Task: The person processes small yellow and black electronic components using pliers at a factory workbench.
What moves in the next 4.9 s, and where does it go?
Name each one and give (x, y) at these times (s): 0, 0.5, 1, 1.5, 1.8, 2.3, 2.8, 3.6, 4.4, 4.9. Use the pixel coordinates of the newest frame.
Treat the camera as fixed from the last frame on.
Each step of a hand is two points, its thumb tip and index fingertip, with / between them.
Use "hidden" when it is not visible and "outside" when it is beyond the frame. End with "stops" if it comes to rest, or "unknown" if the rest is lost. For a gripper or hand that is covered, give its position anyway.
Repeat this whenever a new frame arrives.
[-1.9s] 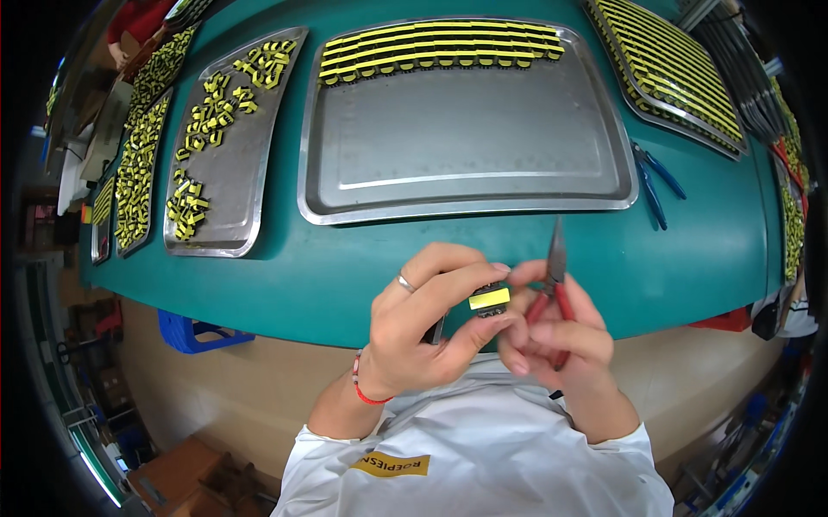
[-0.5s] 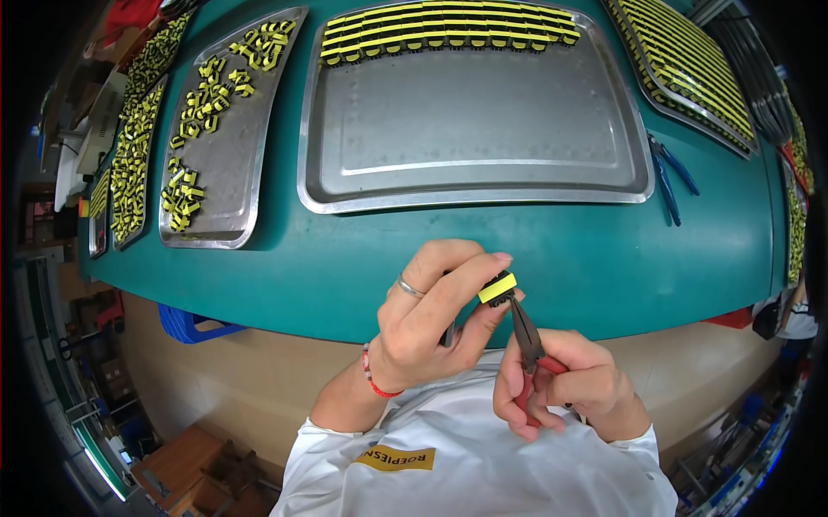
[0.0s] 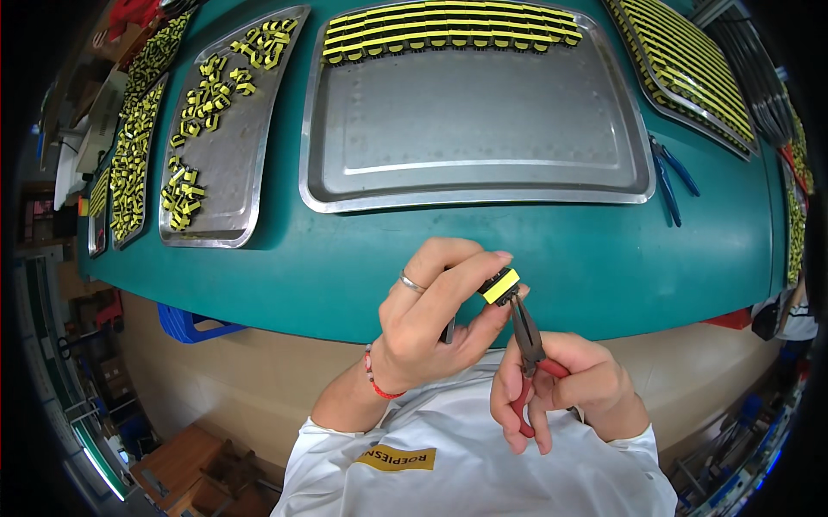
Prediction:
red-handled needle-nose pliers: (532, 354) (536, 350) (575, 323) (518, 367) (521, 364) (523, 348) (514, 344) (517, 339) (573, 342) (568, 350)
small dark rectangular plate: (449, 331) (443, 331) (443, 298) (427, 307) (431, 310) (439, 337) (450, 327) (451, 317) (471, 320) (456, 304)
yellow and black electronic component: (501, 287) (498, 288) (491, 285) (478, 288) (485, 295) (500, 286) (490, 283) (488, 275) (515, 302) (499, 278)
left hand: (504, 289)/(505, 257) (502, 287)/(497, 257) (502, 310)/(488, 260) (451, 300)/(505, 259) (454, 300)/(513, 262) (487, 307)/(490, 248) (487, 289)/(493, 262) (487, 281)/(489, 258) (526, 313)/(519, 287) (510, 289)/(502, 260)
right hand: (559, 404)/(504, 388) (558, 401)/(509, 385) (575, 386)/(534, 356) (555, 414)/(492, 405) (557, 413)/(499, 406) (543, 393)/(509, 387) (529, 384)/(496, 378) (539, 387)/(502, 376) (501, 321)/(539, 294) (570, 393)/(536, 356)

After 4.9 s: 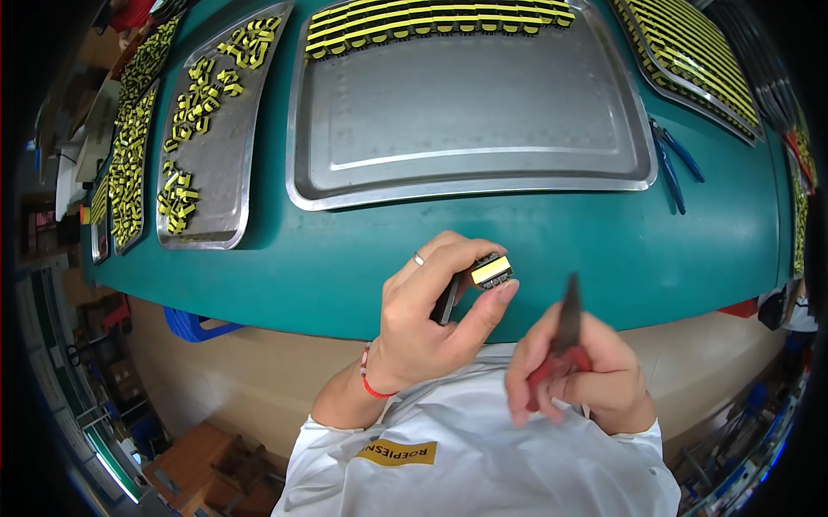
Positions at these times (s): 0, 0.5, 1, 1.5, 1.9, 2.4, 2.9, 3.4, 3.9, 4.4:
red-handled needle-nose pliers: (564, 346) (528, 350) (531, 338) (572, 322) (565, 323) (560, 329) (561, 329) (560, 330) (553, 303) (586, 293)
small dark rectangular plate: (446, 300) (450, 313) (450, 316) (461, 304) (470, 302) (459, 290) (465, 306) (477, 300) (484, 290) (479, 285)
yellow and black electronic component: (490, 271) (496, 279) (497, 276) (510, 282) (513, 282) (492, 315) (492, 318) (496, 316) (488, 301) (467, 288)
left hand: (503, 283)/(493, 253) (498, 286)/(499, 255) (493, 285)/(501, 249) (516, 290)/(509, 271) (516, 292)/(512, 277) (356, 243)/(498, 203) (376, 305)/(534, 242) (399, 289)/(543, 242) (459, 241)/(538, 220) (490, 248)/(501, 202)
right hand: (567, 390)/(530, 353) (557, 401)/(496, 381) (555, 388)/(507, 364) (509, 322)/(536, 280) (509, 306)/(535, 277) (493, 339)/(513, 289) (497, 331)/(514, 289) (496, 330)/(516, 289) (500, 318)/(514, 269) (529, 295)/(536, 257)

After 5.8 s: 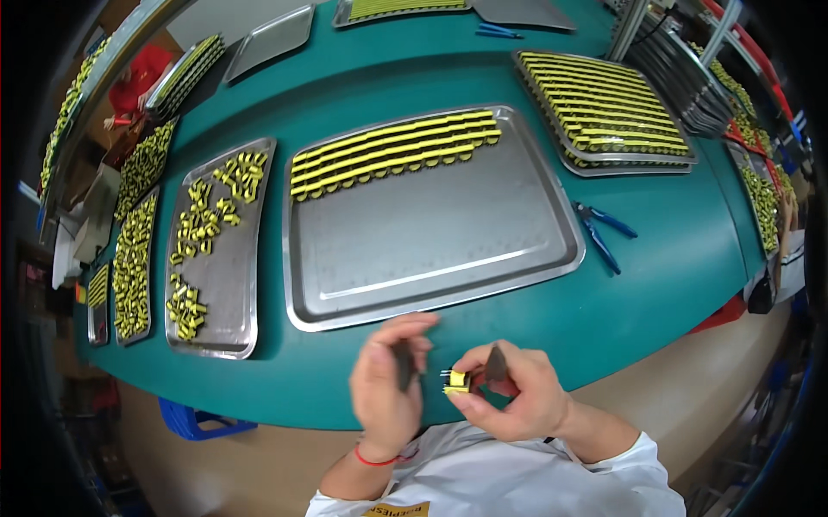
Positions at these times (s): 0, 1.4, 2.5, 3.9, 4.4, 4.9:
red-handled needle-nose pliers: (497, 374) (517, 139) hidden (474, 395) stops
small dark rectangular plate: (405, 364) hidden hidden (403, 387) stops
yellow and black electronic component: (457, 381) hidden (479, 156) stops
yellow and black electronic component: hidden hidden (201, 278) (438, 355) stops
left hand: (375, 349)/(421, 331) (380, 356)/(400, 366) (208, 282)/(198, 272) (441, 361)/(429, 340) (433, 366)/(439, 339) (436, 365)/(437, 340)
right hand: (460, 395)/(464, 367) (505, 151)/(516, 153) unknown

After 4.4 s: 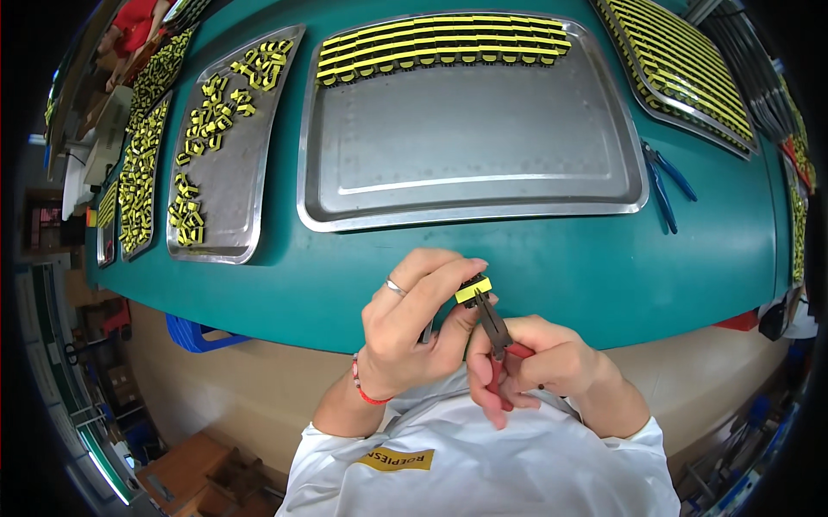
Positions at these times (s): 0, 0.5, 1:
red-handled needle-nose pliers: (499, 344) (498, 342) (508, 364)
small dark rectangular plate: (426, 332) (424, 324) (418, 313)
left hand: (463, 295)/(479, 263) (467, 295)/(476, 264) (472, 304)/(470, 278)
right hand: (519, 385)/(488, 378) (526, 394)/(479, 382) (522, 406)/(480, 386)

